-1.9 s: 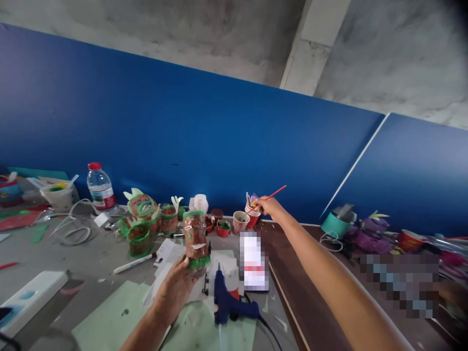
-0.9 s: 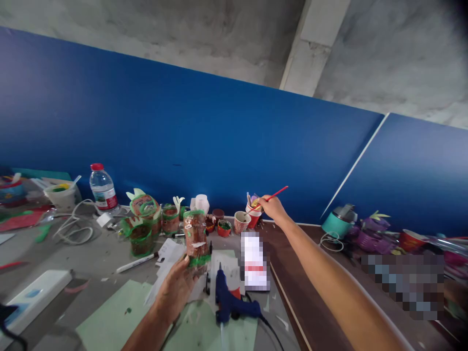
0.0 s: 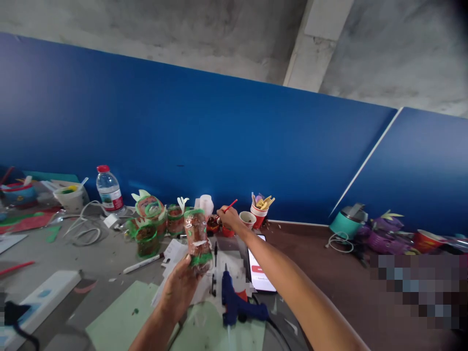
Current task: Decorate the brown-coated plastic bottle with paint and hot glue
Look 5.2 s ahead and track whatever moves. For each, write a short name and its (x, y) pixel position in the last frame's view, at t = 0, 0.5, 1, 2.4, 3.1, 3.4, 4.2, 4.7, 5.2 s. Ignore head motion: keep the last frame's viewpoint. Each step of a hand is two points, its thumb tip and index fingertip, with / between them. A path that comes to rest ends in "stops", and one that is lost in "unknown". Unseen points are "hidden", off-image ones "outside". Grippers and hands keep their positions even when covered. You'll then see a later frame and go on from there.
long red paintbrush: (227, 209) (240, 203) (285, 235) (275, 270) (276, 272) (279, 268) (280, 264) (279, 267) (278, 268)
left hand: (191, 256)/(197, 250) (191, 256)/(197, 250) (193, 256)/(199, 253) (198, 261)/(200, 245) (199, 261)/(200, 246) (197, 259)/(200, 246) (198, 258)/(204, 246) stops
right hand: (215, 210)/(217, 207) (227, 201)/(228, 200) (268, 224)/(262, 228) (254, 263)/(247, 269) (253, 263)/(246, 268) (256, 259)/(249, 264) (259, 256)/(252, 261) (258, 257)/(251, 264) (257, 259)/(250, 266)

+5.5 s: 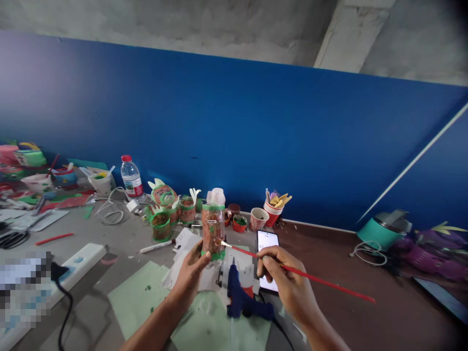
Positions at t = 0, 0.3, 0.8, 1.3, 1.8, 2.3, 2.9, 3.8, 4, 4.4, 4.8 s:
long red paintbrush: (288, 268) (288, 269) (293, 267) (288, 267) (297, 265) (295, 263) (291, 270) (288, 268) (294, 269) (293, 267) (295, 265)
right hand: (265, 257)/(257, 263) (265, 257)/(258, 263) (266, 255)/(259, 262) (267, 255)/(260, 261) (271, 252)/(265, 258) (272, 251)/(266, 258) (266, 257)/(259, 262) (265, 256)/(258, 261) (268, 256)/(261, 261) stops

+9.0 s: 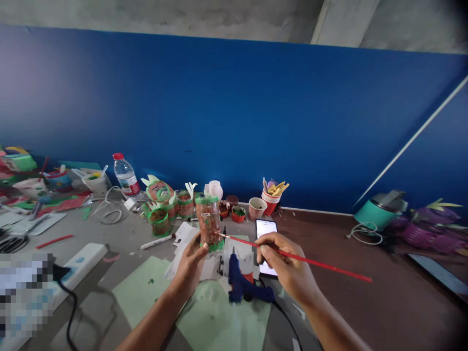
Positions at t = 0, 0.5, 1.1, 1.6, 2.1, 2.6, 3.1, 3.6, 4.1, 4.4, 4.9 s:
long red paintbrush: (287, 254) (288, 254) (294, 253) (295, 253) (295, 254) (295, 254) (289, 255) (293, 255) (292, 253) (299, 251) (307, 249)
left hand: (207, 244)/(209, 224) (207, 244)/(209, 223) (207, 243)/(210, 223) (207, 243)/(211, 224) (208, 243)/(212, 226) (208, 244)/(215, 230) (208, 245)/(217, 235) (208, 245)/(216, 233) (208, 245)/(217, 234) (208, 244)/(216, 233) (201, 242)/(208, 233)
right hand: (261, 246)/(256, 249) (262, 246)/(257, 248) (264, 244)/(259, 246) (267, 244)/(262, 246) (268, 244)/(263, 246) (266, 244)/(261, 247) (264, 247)/(259, 249) (265, 245)/(260, 248) (264, 245)/(259, 247) (271, 241)/(265, 243) (280, 237)/(274, 239)

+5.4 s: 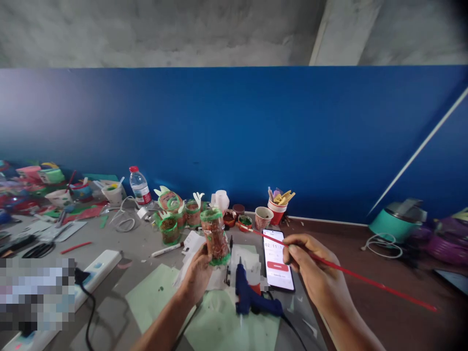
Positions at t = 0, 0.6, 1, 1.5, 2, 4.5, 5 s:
long red paintbrush: (320, 260) (322, 261) (321, 263) (315, 262) (302, 258) (299, 254) (299, 259)
left hand: (212, 257)/(217, 242) (213, 259)/(219, 241) (214, 258)/(220, 243) (209, 254)/(215, 241) (219, 264)/(222, 241) unknown
right hand: (289, 246)/(283, 246) (293, 245)/(287, 245) (289, 245)/(281, 241) (284, 246)/(276, 244) (282, 253)/(277, 245) (286, 252)/(280, 252) (284, 255)/(278, 257)

